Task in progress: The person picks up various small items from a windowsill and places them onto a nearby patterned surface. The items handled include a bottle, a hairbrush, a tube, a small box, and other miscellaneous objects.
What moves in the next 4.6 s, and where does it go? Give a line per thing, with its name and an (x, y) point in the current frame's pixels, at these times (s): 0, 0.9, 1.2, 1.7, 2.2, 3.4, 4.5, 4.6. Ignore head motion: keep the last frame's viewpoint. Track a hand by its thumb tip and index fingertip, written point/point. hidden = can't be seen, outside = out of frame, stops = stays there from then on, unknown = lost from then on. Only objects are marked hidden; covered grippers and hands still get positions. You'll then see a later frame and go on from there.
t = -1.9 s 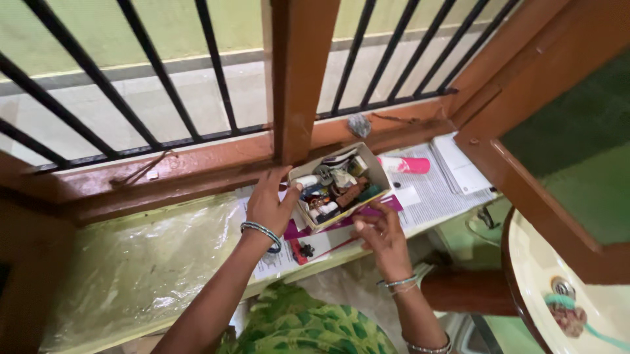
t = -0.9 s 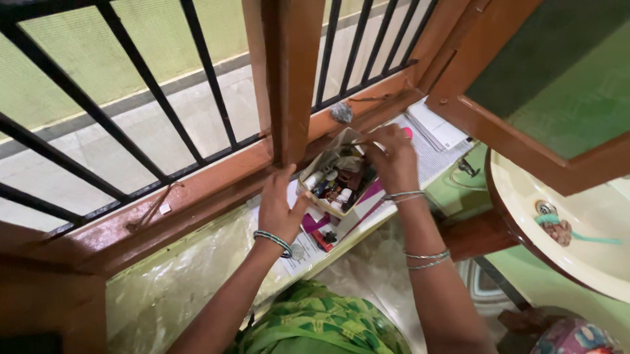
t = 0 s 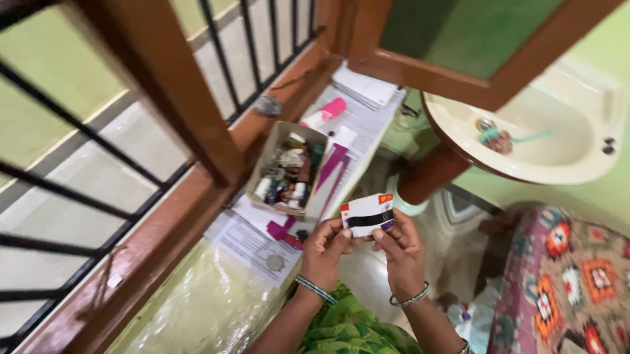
white card with black band: (367, 215) (520, 345) outside outside outside hidden hidden hidden
left hand: (347, 231)/(351, 222) (495, 331)/(497, 325) outside/(511, 346) outside outside (446, 323)/(447, 304) (281, 219)/(270, 208) (281, 219)/(271, 209)
right hand: (378, 233)/(386, 210) outside/(544, 348) outside outside outside (477, 319)/(467, 307) (318, 169)/(310, 151) (304, 171)/(294, 150)

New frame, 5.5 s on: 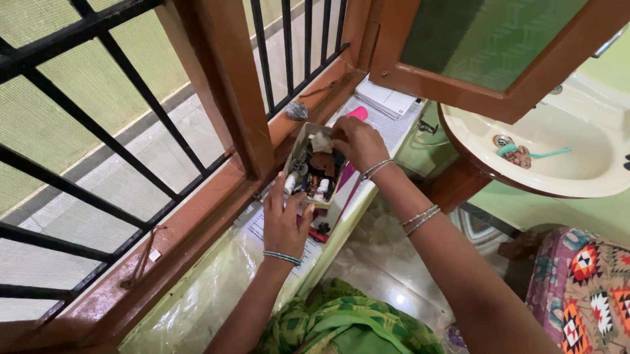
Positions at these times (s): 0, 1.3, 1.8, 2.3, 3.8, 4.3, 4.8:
black tape roll with small brown piece: hidden (346, 159) (337, 165) (353, 175) outside outside hidden
left hand: (310, 207)/(303, 195) (308, 213)/(303, 195) (327, 199)/(310, 172) (343, 188)/(340, 186) outside/(491, 351) outside outside
right hand: (335, 145)/(337, 134) (357, 175)/(350, 141) (354, 166)/(340, 151) (370, 181)/(349, 165) outside outside outside

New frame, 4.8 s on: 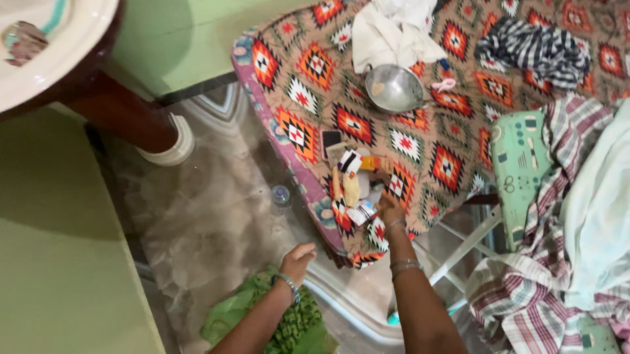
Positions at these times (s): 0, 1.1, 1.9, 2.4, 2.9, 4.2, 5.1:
dark blue pen-like stick: hidden hidden outside outside outside (265, 260) (360, 200)
left hand: (314, 254)/(315, 244) outside outside outside outside (258, 292)/(259, 297) (297, 259)/(295, 261)
right hand: (375, 200)/(380, 187) outside outside outside outside (274, 245)/(269, 237) (350, 216)/(356, 219)

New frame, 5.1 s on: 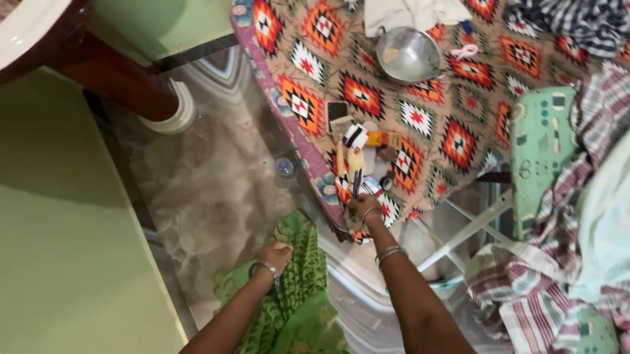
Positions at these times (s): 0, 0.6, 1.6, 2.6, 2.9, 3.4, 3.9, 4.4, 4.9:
left hand: (292, 246)/(291, 247) (255, 263)/(257, 257) outside outside outside outside outside outside outside
right hand: (347, 201)/(353, 204) (329, 211)/(318, 214) outside outside outside outside outside outside outside

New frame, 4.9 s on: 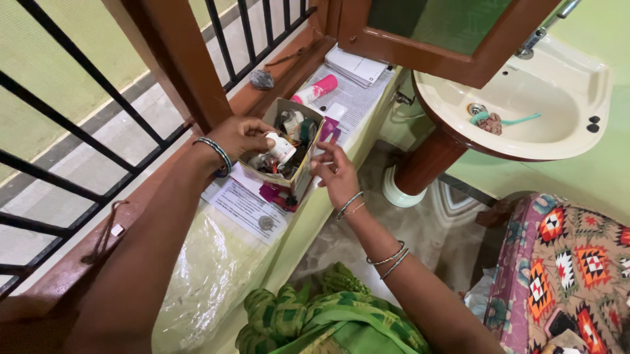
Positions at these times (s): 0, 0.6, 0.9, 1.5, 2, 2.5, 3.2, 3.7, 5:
small white pill bottle: (281, 148) (339, 139) (343, 161) (347, 174) (345, 178) (367, 191) (519, 278) outside outside
white dropper bottle with blue label: hidden hidden hidden hidden hidden (290, 127) (463, 260) (512, 347) outside
left hand: (274, 144)/(277, 138) (272, 137)/(272, 139) (265, 152)/(261, 150) (270, 158)/(270, 148) (268, 155)/(277, 134) (287, 139)/(292, 118) (455, 268)/(461, 251) (508, 351)/(509, 337) (478, 345)/(477, 340)
right hand: (313, 166)/(318, 145) (348, 140)/(339, 141) (363, 156)/(336, 164) (363, 169)/(345, 176) (362, 174)/(345, 179) (380, 192)/(367, 188) (519, 284)/(510, 265) outside outside

